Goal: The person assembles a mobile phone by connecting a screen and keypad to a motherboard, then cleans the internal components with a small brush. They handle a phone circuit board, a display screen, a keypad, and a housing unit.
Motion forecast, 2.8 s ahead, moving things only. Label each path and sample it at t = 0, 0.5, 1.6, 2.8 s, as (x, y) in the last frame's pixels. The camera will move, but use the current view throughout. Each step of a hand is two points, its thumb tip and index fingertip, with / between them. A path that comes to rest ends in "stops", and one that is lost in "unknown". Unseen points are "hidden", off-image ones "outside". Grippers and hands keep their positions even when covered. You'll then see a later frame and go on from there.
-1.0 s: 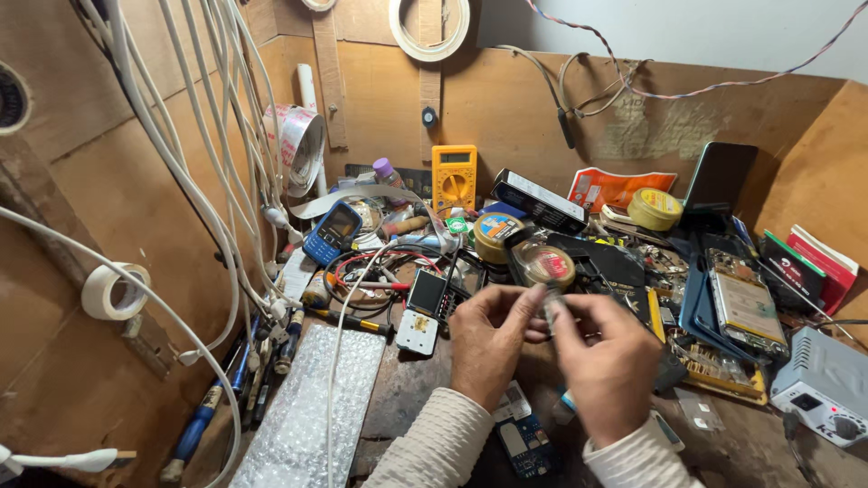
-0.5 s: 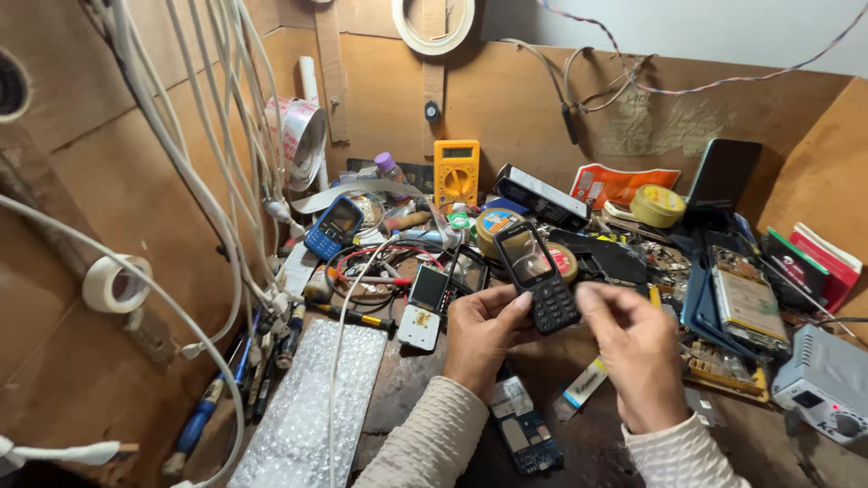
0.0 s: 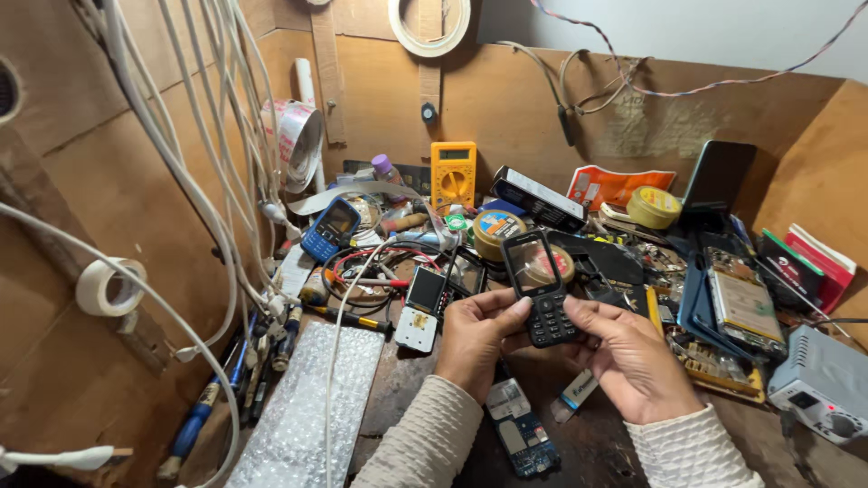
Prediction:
black phone front housing with keypad: (540, 289) (535, 284) (544, 291) (541, 313)
left hand: (524, 302)/(530, 295) (523, 294)/(531, 290) (526, 304)/(531, 296) (509, 278)/(524, 290)

